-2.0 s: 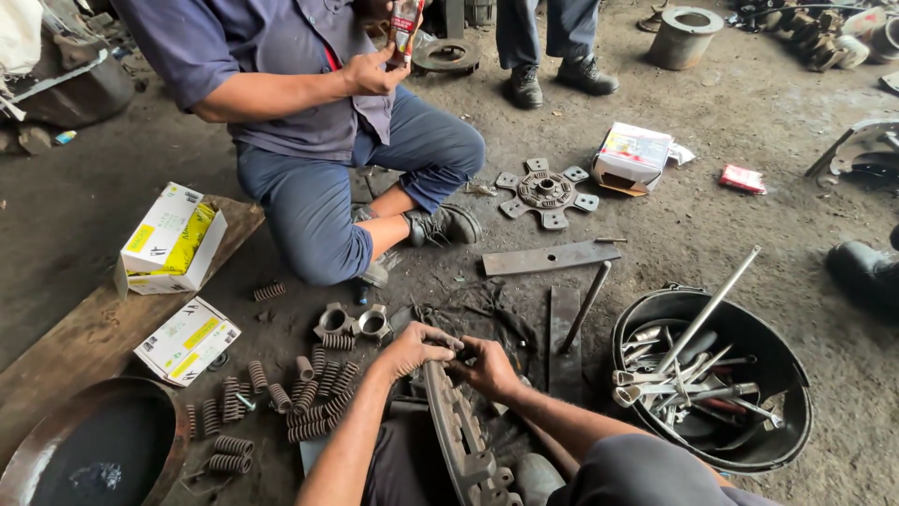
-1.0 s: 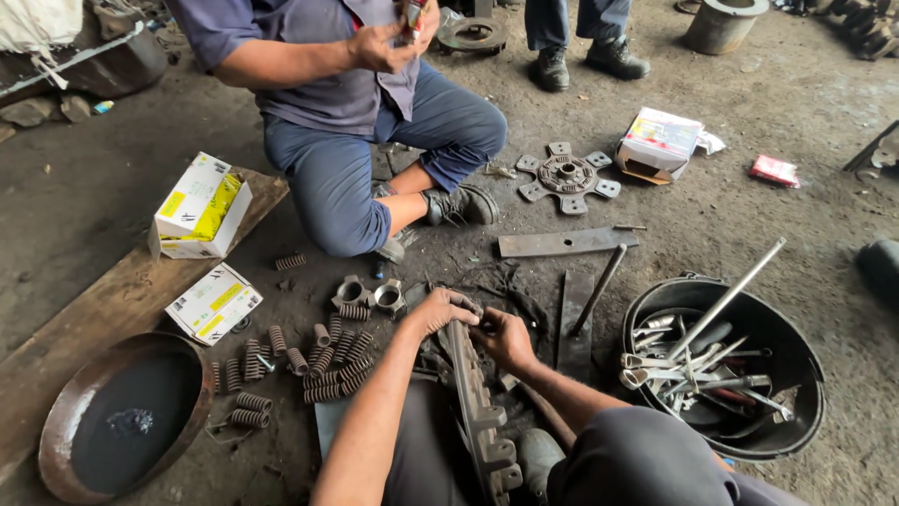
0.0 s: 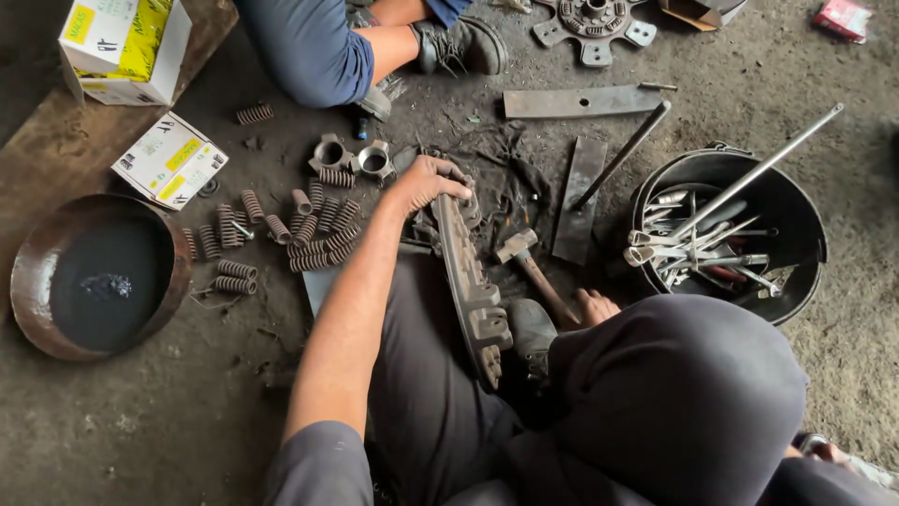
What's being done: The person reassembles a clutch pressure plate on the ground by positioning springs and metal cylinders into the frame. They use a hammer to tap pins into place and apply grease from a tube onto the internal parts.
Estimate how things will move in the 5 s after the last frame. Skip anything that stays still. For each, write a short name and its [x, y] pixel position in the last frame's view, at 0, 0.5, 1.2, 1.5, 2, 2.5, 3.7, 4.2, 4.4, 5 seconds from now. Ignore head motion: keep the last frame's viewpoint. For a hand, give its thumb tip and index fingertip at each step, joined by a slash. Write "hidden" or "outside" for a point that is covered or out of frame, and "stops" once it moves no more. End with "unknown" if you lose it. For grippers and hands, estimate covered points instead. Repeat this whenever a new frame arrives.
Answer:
cast-iron clutch pressure plate: [471, 278] [472, 284] [472, 290] [470, 290] [471, 294] stops
wooden-handled hammer: [538, 278] [535, 279] [533, 280] [531, 280] [534, 233] [506, 168] [507, 182] [513, 161] [510, 193] [514, 177]
left hand: [466, 195]/[469, 185] [468, 198]/[472, 188] [470, 202]/[473, 192] [469, 204]/[473, 194] [469, 213]/[472, 202] stops
right hand: [565, 305]/[566, 287] [560, 317]/[565, 301] [547, 320]/[554, 295] [545, 314]/[556, 297] [552, 265]/[549, 279] [535, 218]/[546, 223] [533, 225]/[547, 234] [535, 212]/[545, 223] [528, 225]/[540, 237] [536, 219]/[544, 231]

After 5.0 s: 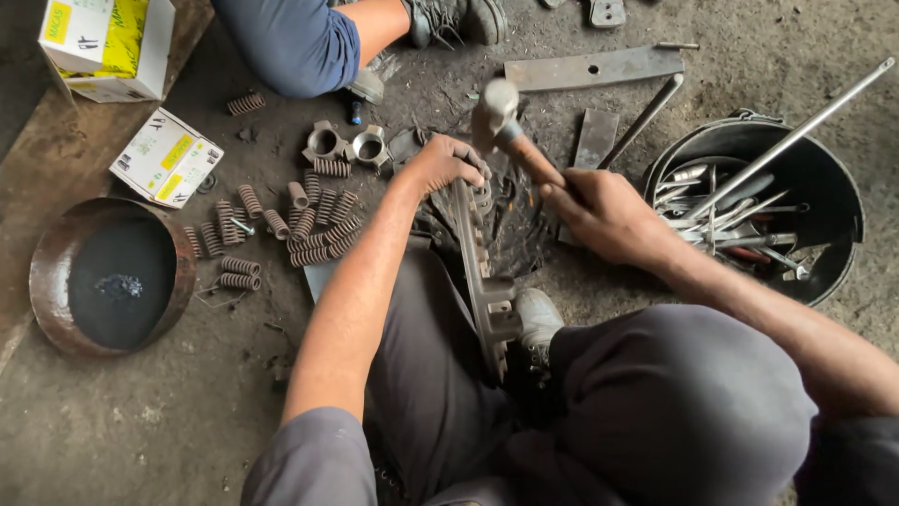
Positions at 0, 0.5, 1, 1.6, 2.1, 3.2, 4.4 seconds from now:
cast-iron clutch pressure plate: [478, 270] [479, 273] [475, 268] [473, 272] [461, 275] stops
wooden-handled hammer: [521, 149] [528, 151] [532, 157] [540, 265] stops
short steel pin: hidden hidden hidden hidden [519, 184] [482, 206] [481, 206]
left hand: [478, 183]/[484, 172] [477, 184]/[482, 173] [474, 180]/[480, 169] [478, 170]/[478, 160] [460, 177]/[464, 161] [443, 196]/[429, 171] [447, 193]/[430, 168]
right hand: [546, 195]/[555, 206] [547, 194]/[555, 209] [546, 200]/[552, 212] [533, 256]/[542, 214] [516, 209]/[521, 207] [476, 215]/[476, 209] [472, 214]/[468, 207]

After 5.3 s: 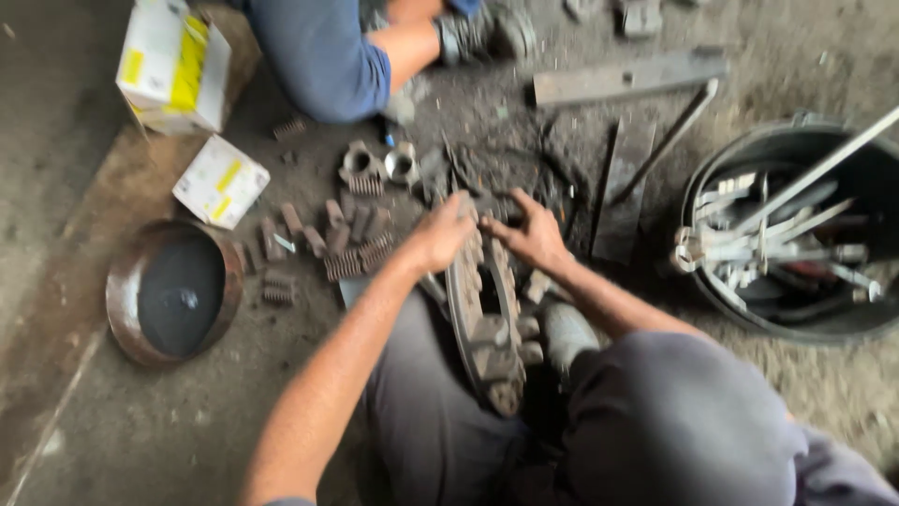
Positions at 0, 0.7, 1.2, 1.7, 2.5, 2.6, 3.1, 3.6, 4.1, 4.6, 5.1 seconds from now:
cast-iron clutch pressure plate: [486, 305] [485, 320] [481, 305] [481, 309] [480, 307] [482, 304] [486, 297] [491, 311] [469, 265] [456, 254] [469, 306]
short steel pin: hidden hidden [511, 212] [508, 235] [547, 264] stops
left hand: [470, 220]/[463, 193] [472, 234]/[468, 216] [471, 220]/[467, 199] [469, 226]/[460, 203] [469, 212]/[460, 217] [471, 210]/[461, 219] [486, 331]/[495, 304] [470, 242]/[499, 269] [458, 271]/[483, 261] [439, 267]/[447, 250] [438, 276]/[451, 265]
right hand: [483, 225]/[497, 194] [480, 223]/[482, 205] [514, 228]/[514, 211] [507, 232]/[502, 240] [504, 305]/[500, 312] [507, 312]/[505, 315] [529, 372]/[518, 341] [515, 342]/[501, 328] [472, 254]/[464, 256] [508, 282]/[500, 291] [514, 321]/[506, 325]

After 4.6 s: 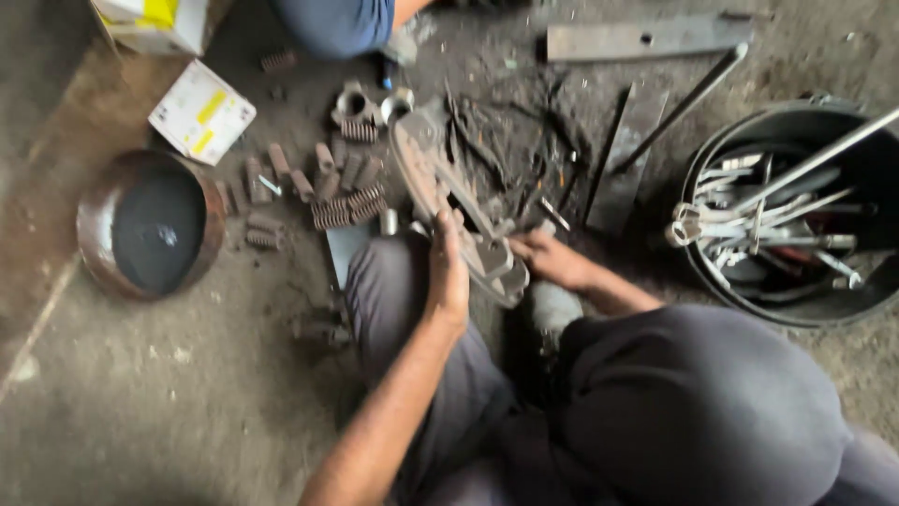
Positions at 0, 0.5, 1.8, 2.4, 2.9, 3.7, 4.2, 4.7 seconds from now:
cast-iron clutch pressure plate: [457, 211] [466, 266] [470, 267] [472, 272] stops
wooden-handled hammer: [545, 235] [545, 235] [545, 235] [545, 235] [545, 235] [559, 285] [520, 248] [481, 222]
left hand: [442, 221]/[448, 206] [441, 231]/[451, 221] [474, 233]/[458, 243] [476, 237]/[462, 246] [478, 234]/[463, 245] [482, 237]/[465, 215] [483, 240]/[484, 248] [488, 252]/[490, 239]
right hand: [506, 246]/[496, 255] [509, 285]/[500, 289] [500, 160]/[496, 152] [492, 171]/[482, 152] [504, 187]/[490, 166] [577, 299]/[590, 276] [556, 251]/[566, 238] [525, 228]/[530, 205]

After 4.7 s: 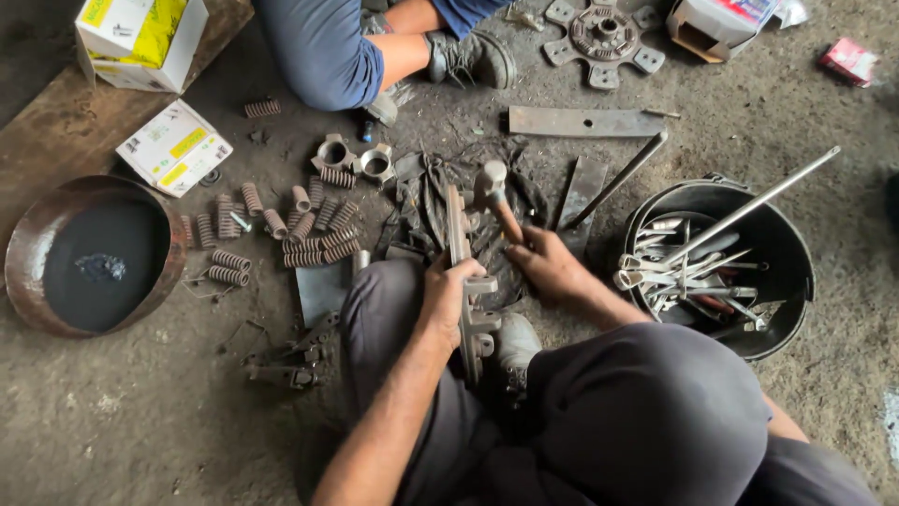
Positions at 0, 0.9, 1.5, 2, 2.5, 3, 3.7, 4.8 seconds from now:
cast-iron clutch pressure plate: [468, 285] [478, 275] [480, 278] [481, 294] [493, 301] [486, 292] stops
wooden-handled hammer: [504, 214] [525, 126] [578, 207] [557, 296] [564, 313] stops
short steel pin: [528, 251] [528, 251] [528, 251] [528, 251] [541, 252] [506, 158] [470, 184] [457, 192]
left hand: [478, 266]/[479, 256] [488, 266]/[488, 248] [488, 262]/[488, 247] [490, 281]/[488, 260] [499, 282]/[458, 230] [497, 282]/[458, 229] [477, 284]/[427, 232] [470, 204]/[473, 187]
right hand: [508, 247]/[510, 230] [548, 193]/[540, 164] [570, 253]/[569, 243] [551, 301]/[559, 291] [534, 256]/[538, 246] [500, 175]/[513, 168] [482, 199]/[485, 189] [478, 210]/[479, 198]

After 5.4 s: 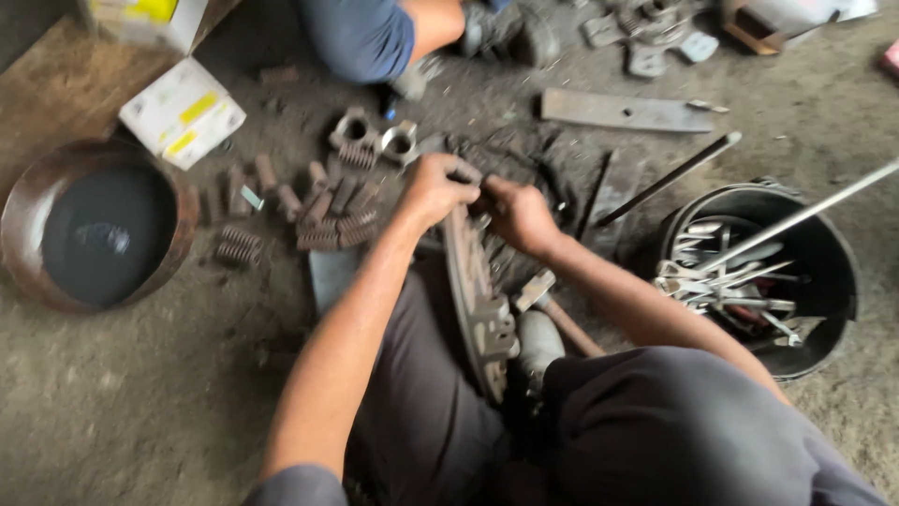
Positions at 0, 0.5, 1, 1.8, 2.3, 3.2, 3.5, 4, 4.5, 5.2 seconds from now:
cast-iron clutch pressure plate: [478, 292] [475, 313] [476, 282] [480, 286] stops
wooden-handled hammer: [559, 318] [559, 318] [554, 307] [555, 308] [551, 308] [528, 179] [518, 171] [527, 194] [536, 199] [519, 197]
short steel pin: [476, 184] [504, 204] hidden hidden hidden hidden hidden hidden hidden hidden
left hand: [473, 196]/[474, 180] [476, 214]/[477, 201] [472, 193]/[471, 178] [474, 198]/[473, 183] [475, 206]/[475, 190] [478, 210]/[478, 191] [477, 203]/[478, 186] [476, 201]/[477, 187] [476, 200]/[478, 187] [478, 212]/[478, 193]
right hand: [487, 207]/[484, 198] [504, 230]/[506, 205] [563, 331]/[565, 315] [564, 334]/[571, 320] [560, 331]/[568, 319] [532, 221]/[546, 223] [533, 210]/[544, 216] [539, 231]/[556, 242] [546, 236]/[562, 246] [531, 229]/[543, 242]

